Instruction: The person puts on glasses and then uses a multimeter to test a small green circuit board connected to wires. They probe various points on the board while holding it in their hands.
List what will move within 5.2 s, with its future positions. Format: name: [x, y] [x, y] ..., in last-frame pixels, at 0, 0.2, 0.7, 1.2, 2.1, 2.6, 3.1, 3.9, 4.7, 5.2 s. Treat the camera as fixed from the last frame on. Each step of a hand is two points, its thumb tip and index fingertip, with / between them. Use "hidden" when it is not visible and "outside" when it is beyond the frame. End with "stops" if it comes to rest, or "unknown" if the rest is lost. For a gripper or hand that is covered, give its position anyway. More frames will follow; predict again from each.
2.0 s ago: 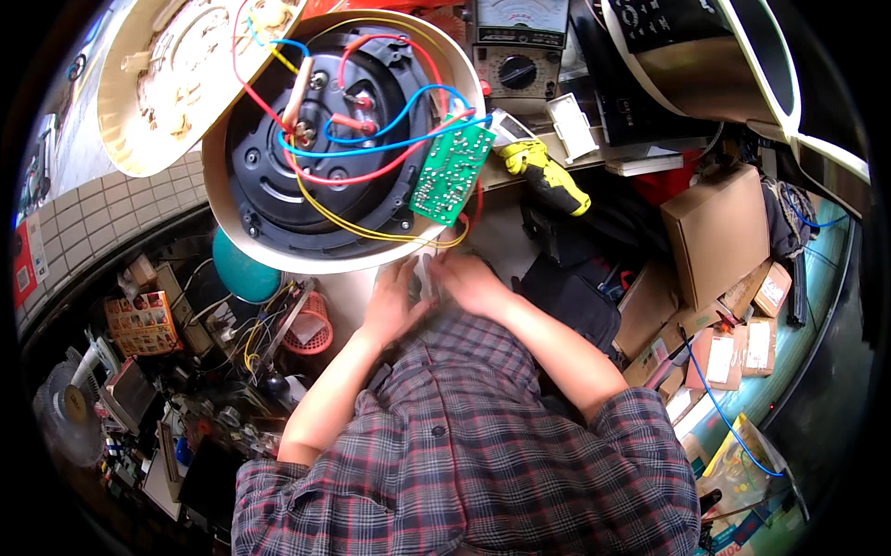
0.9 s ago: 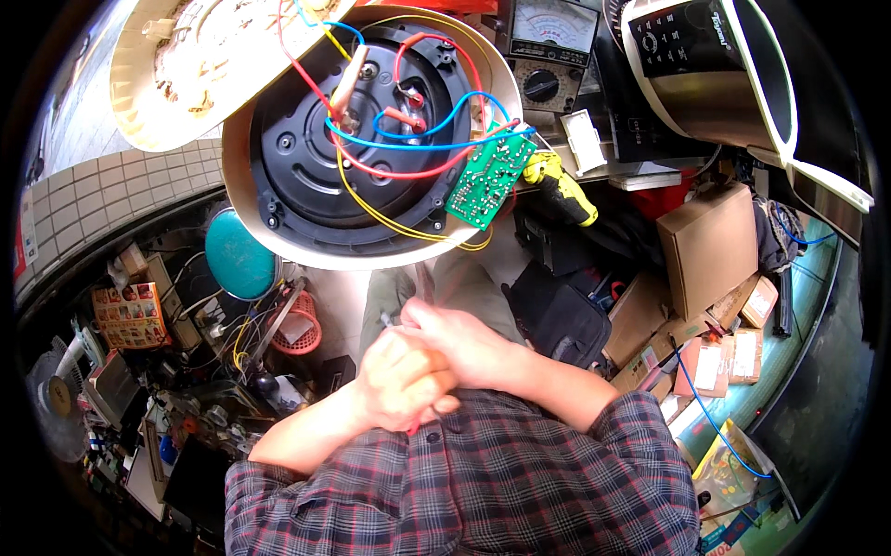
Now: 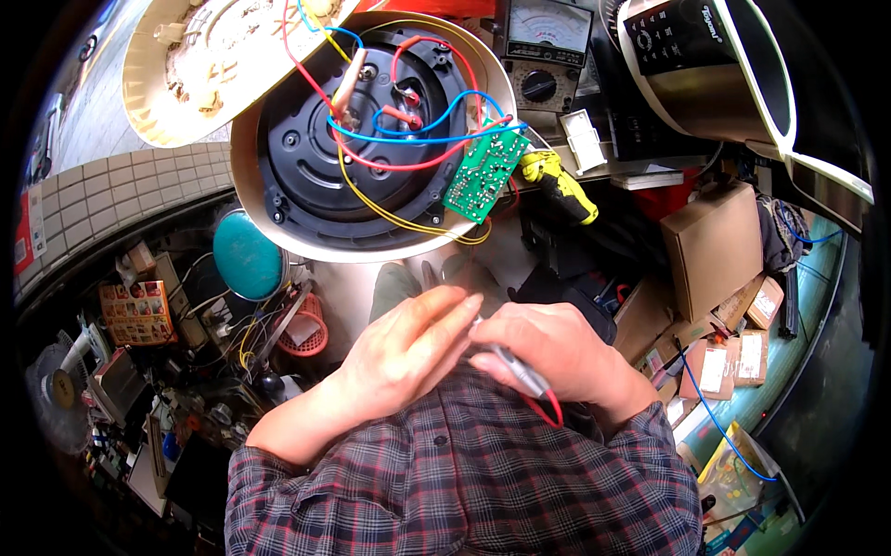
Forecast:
grey multimeter probe with red lead: [512, 366] [499, 381] [567, 210] [554, 185] [592, 208] [563, 257] [533, 281] stops
grey multimeter probe with black lead: hidden [454, 370] [375, 296] [399, 303] [399, 295] [390, 295] [396, 301] stops
left hand: [455, 345]/[478, 297] [426, 336]/[446, 299] [410, 272]/[409, 233] [433, 263]/[432, 229] [424, 254]/[421, 226] [428, 257]/[421, 221] [431, 258]/[430, 220] [433, 263]/[431, 223] [435, 262]/[431, 223] [426, 258]/[428, 225]
right hand: [478, 367]/[474, 332] [461, 374]/[444, 336] [557, 189]/[547, 178] [515, 151]/[519, 127] [669, 204]/[613, 170] [521, 241]/[543, 200] [497, 248]/[508, 220] [501, 250]/[493, 227] [500, 242]/[493, 223] [500, 239]/[491, 224]

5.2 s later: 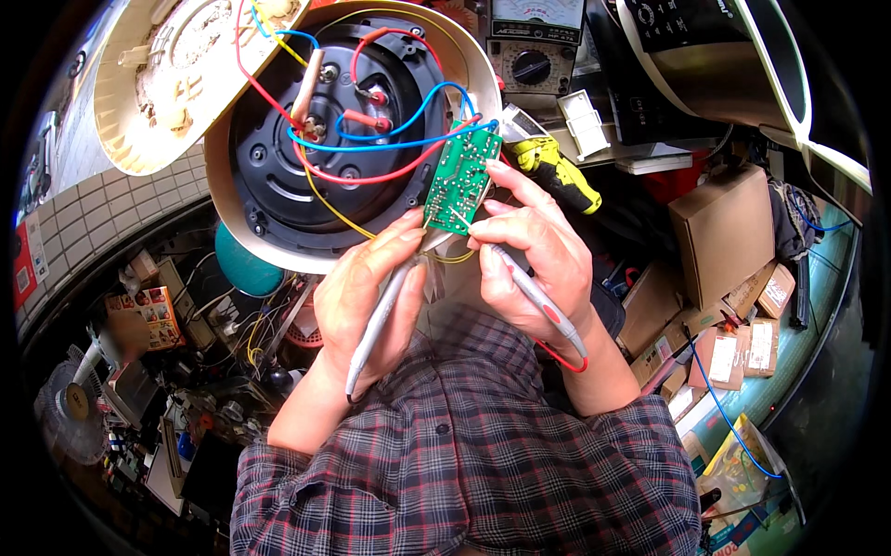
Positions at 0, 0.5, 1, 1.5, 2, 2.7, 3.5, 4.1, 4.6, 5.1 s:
right hand: [489, 240]/[476, 226] [481, 250]/[482, 228] [479, 251]/[483, 233] [491, 241]/[478, 229] [488, 241]/[476, 226] [478, 250]/[481, 232] [477, 251]/[485, 233] [476, 252]/[482, 228] [489, 236]/[478, 225] [489, 236]/[477, 225]

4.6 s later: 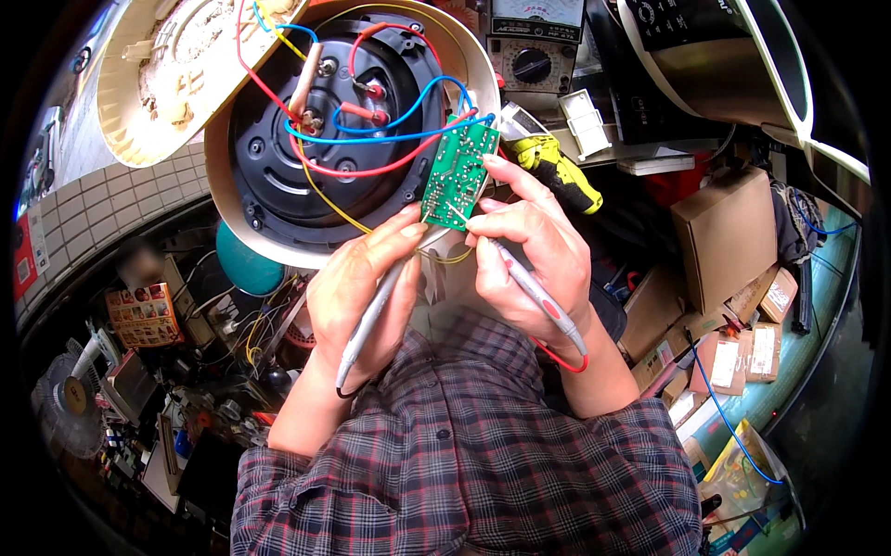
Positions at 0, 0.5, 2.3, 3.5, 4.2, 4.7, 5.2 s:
left hand: [415, 259]/[413, 227] [413, 259]/[411, 226] [408, 261]/[393, 224] [419, 267]/[410, 226] stops

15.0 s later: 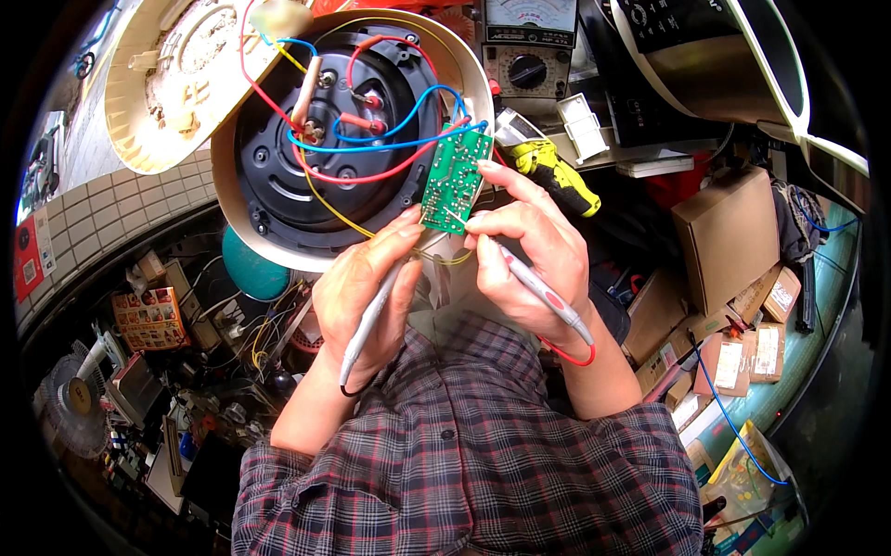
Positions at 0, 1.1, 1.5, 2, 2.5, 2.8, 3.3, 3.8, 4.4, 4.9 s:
left hand: [417, 261]/[411, 228] [412, 258]/[413, 232] [411, 259]/[411, 232] [413, 256]/[411, 226] [404, 266]/[396, 220] [399, 263]/[389, 223] [392, 262]/[379, 231] [423, 265]/[404, 232] [417, 261]/[402, 227] [417, 258]/[403, 227]

